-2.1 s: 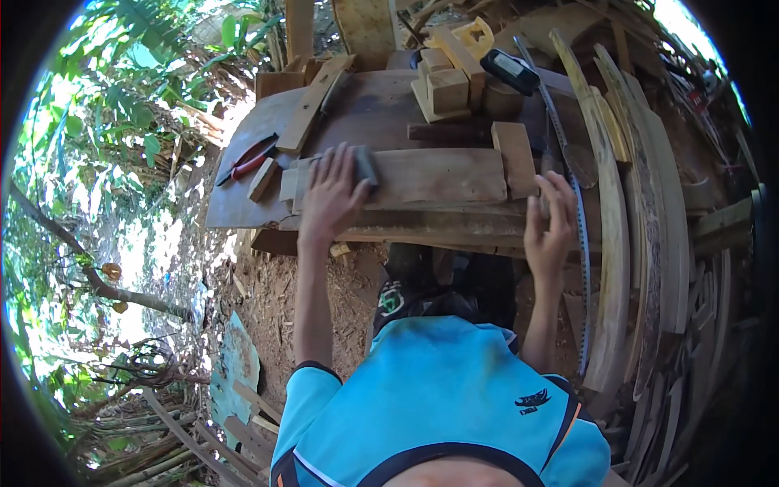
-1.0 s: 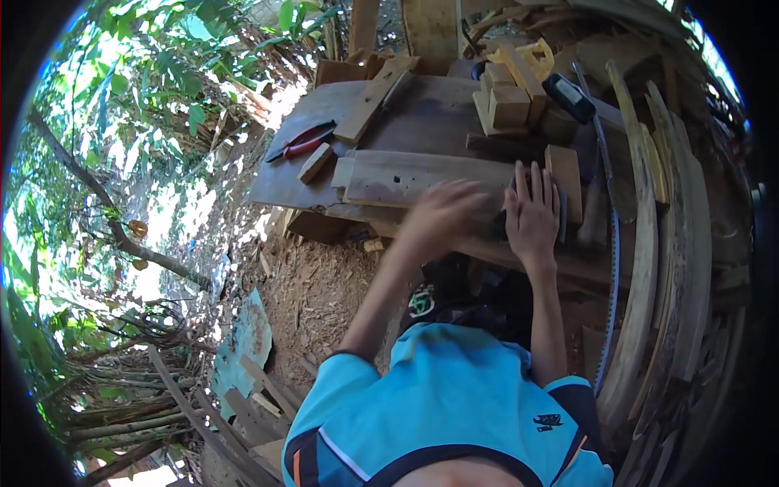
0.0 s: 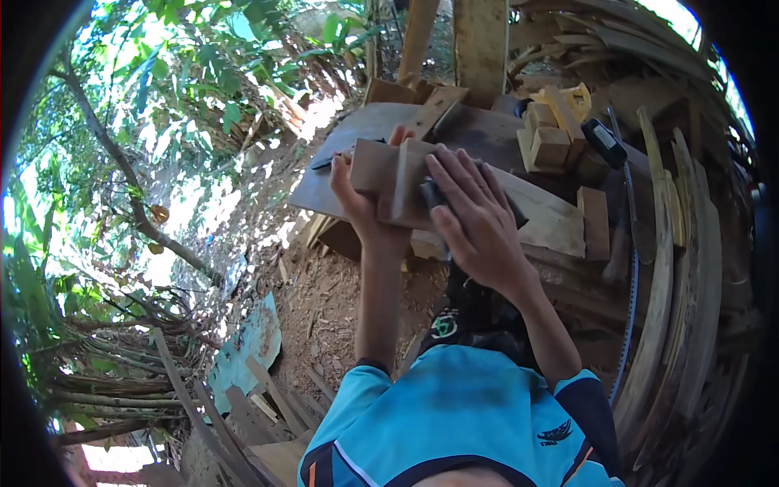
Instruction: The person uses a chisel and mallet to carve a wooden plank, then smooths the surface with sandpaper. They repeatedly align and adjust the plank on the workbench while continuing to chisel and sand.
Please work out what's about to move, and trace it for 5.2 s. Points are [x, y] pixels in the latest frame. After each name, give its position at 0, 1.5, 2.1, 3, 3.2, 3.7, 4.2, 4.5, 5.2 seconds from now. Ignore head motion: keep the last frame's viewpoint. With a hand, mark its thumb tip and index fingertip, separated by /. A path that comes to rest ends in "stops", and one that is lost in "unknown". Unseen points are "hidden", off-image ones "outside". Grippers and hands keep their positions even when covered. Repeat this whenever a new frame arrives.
thick wooden plank with notched end: [469, 197] [477, 134] [398, 188] [386, 186] [396, 189] [416, 244] [418, 218] [451, 157] [433, 105]
folded gray sandpaper: [438, 195] [530, 192] [432, 200] [466, 187] [457, 196] [483, 213] [485, 203] [480, 177] [483, 165]
left hand: [329, 161]/[361, 136] outside/[336, 32] [212, 167]/[207, 154] [283, 180]/[243, 154] [338, 207]/[265, 150] [447, 284]/[275, 195] [376, 213]/[317, 126] [421, 66]/[395, 49] outside/[376, 6]
right hand: [442, 207]/[445, 156] [509, 197]/[528, 164] [432, 148]/[431, 143] [455, 180]/[442, 168] [465, 201]/[439, 166] [480, 208]/[471, 179] [483, 181]/[461, 168] [500, 150]/[471, 131] [462, 174]/[484, 145]

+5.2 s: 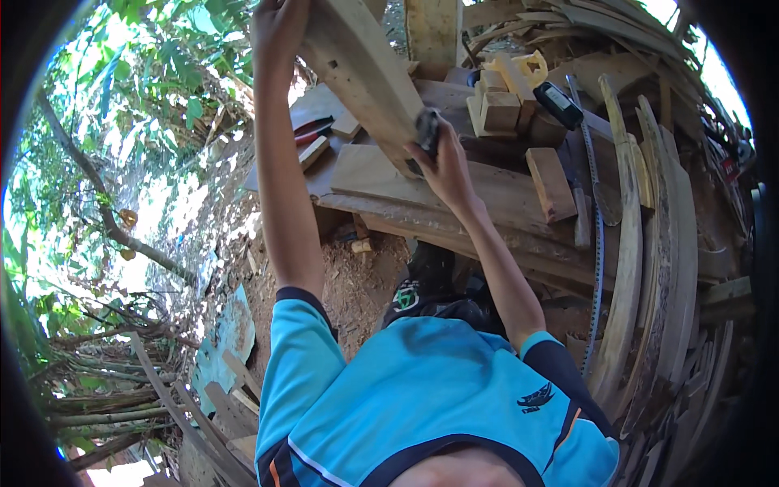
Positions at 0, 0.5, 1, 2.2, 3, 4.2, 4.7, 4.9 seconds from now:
thick wooden plank with notched end: [363, 73] [345, 88] [303, 111] [255, 135] [302, 141] [287, 111] [301, 119] [304, 118]
folded gray sandpaper: [425, 131] [409, 127] [392, 173] [303, 97] [396, 172] [464, 232] [460, 227] [499, 209]
red-handled pliers: [312, 130] [312, 130] [312, 130] [312, 130] [312, 130] [312, 130] [317, 142] [325, 147]
small narrow wooden block: [313, 151] [313, 151] [313, 151] [313, 151] [313, 151] [313, 151] [320, 158] [331, 170]
narrow wooden slat with holes: [346, 123] [346, 123] [346, 123] [346, 123] [346, 123] [346, 123] [374, 95] [379, 96]
left hand: outside [260, 6]/[254, 10] [305, 118]/[309, 101] [276, 126]/[296, 103] [323, 160]/[327, 141] [303, 121]/[293, 99] [331, 119]/[314, 104] [332, 120]/[315, 107]
right hand: [403, 142]/[425, 112] [385, 138]/[411, 107] [383, 192]/[389, 150] [325, 115]/[303, 81] [383, 170]/[380, 138] [485, 231]/[482, 212] [474, 231]/[477, 206] [499, 213]/[505, 196]

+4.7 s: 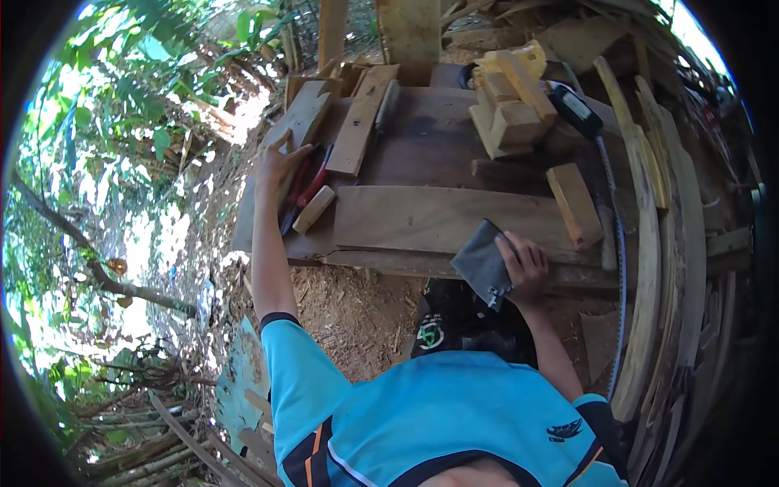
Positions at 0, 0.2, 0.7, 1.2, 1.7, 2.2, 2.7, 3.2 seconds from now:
folded gray sandpaper: [484, 262] [525, 238] [419, 226] [372, 223] [478, 222] [479, 252] [491, 250] [576, 206]
rectangular reddish wooden block: [575, 205] [575, 205] [575, 205] [575, 205] [575, 205] [575, 205] [575, 205] [580, 189]
red-handled pliers: [304, 185] [315, 187] [324, 184] stops
left hand: [312, 149]/[288, 132] [314, 149]/[290, 135] [330, 200]/[310, 184] [331, 194]/[314, 181] [327, 194]/[312, 181] [324, 193]/[307, 180] [312, 189]/[301, 179] [311, 184]/[300, 175]
right hand: [499, 263]/[500, 238] [525, 244]/[529, 223] [444, 230]/[427, 195] [393, 225]/[363, 217] [487, 247]/[458, 235] [495, 263]/[476, 248] [496, 263]/[475, 252] [557, 217]/[581, 202]

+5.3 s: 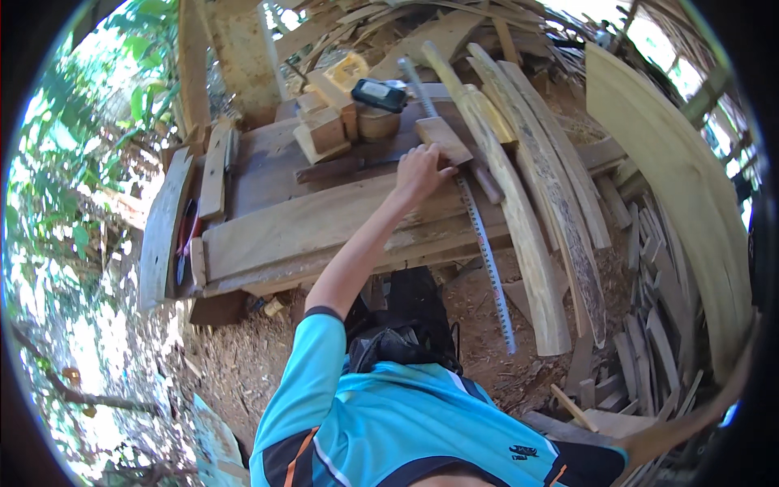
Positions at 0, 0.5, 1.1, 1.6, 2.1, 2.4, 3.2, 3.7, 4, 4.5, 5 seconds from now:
folded gray sandpaper: hidden hidden [476, 151] [472, 171] [454, 153] [410, 153] [402, 159] stops
wide cracked wooden plank: hidden [435, 197] [370, 226] [363, 232] [355, 233] [361, 233] [367, 234] [367, 238] [369, 240] [346, 235] [342, 252]
left hand: [457, 171]/[440, 157] [301, 263]/[361, 219] [270, 273]/[277, 267] [284, 279]/[293, 284] [284, 281]/[291, 288] [309, 298]/[297, 295] [376, 275]/[390, 243] [373, 270]/[367, 218] [351, 286]/[359, 231] [339, 262]/[358, 234] [343, 285]/[359, 256]

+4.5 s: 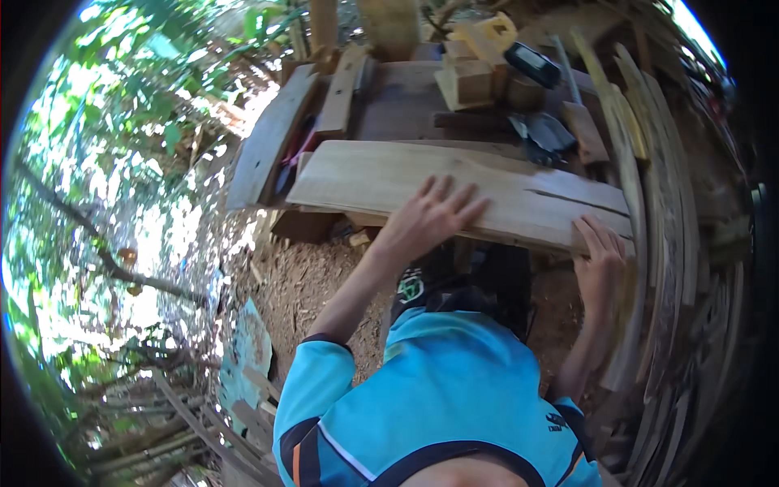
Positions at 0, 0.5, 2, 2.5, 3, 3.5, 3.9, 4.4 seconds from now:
folded gray sandpaper: [544, 136] [544, 136] [544, 136] [544, 136] [544, 136] [527, 116] [538, 128] [538, 128]
wide cracked wooden plank: [469, 192] [459, 208] [465, 200] [462, 195] [471, 196] stops
left hand: [456, 218]/[483, 196] [451, 242]/[476, 218] [478, 177]/[475, 147] [476, 171]/[474, 143] [462, 131]/[460, 108] [442, 124]/[440, 109] [448, 116]/[441, 103] [495, 163]/[501, 146]
right hand: [578, 253]/[579, 218] [565, 264]/[560, 225] [508, 251]/[510, 209] [508, 249]/[509, 206] [502, 248]/[511, 204] [533, 123]/[539, 115] [599, 141]/[614, 131] [601, 164]/[606, 157]

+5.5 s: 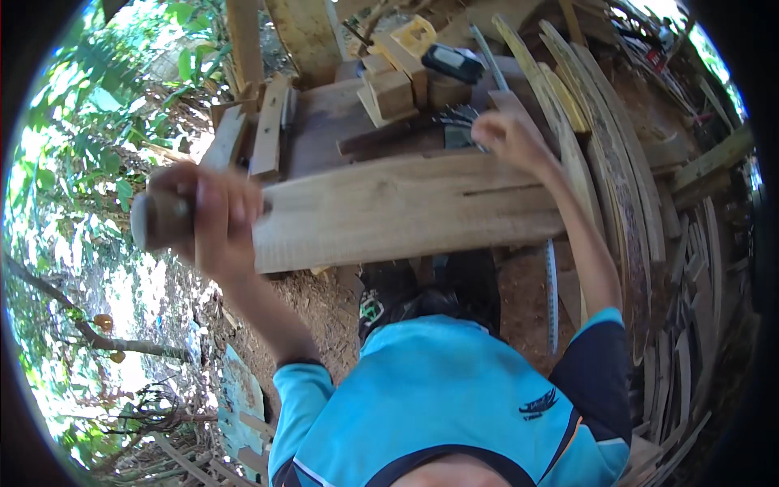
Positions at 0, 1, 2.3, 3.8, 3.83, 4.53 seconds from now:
wide cracked wooden plank: [402, 213] [335, 173] [392, 212] [407, 170] [407, 173] [402, 182]
carving blade with pale wooden handle: [168, 217] [252, 294] [186, 133] [351, 189] [352, 193] [358, 219]
left hand: [215, 194]/[188, 167] [286, 294]/[273, 241] [239, 133]/[240, 110] [344, 202]/[338, 183] [345, 204]/[339, 186] [354, 230]/[349, 205]
right hand: [470, 139]/[471, 129] [350, 65]/[397, 29] [410, 235]/[405, 228] [496, 194]/[520, 173] [491, 195]/[517, 173] [522, 234]/[525, 213]

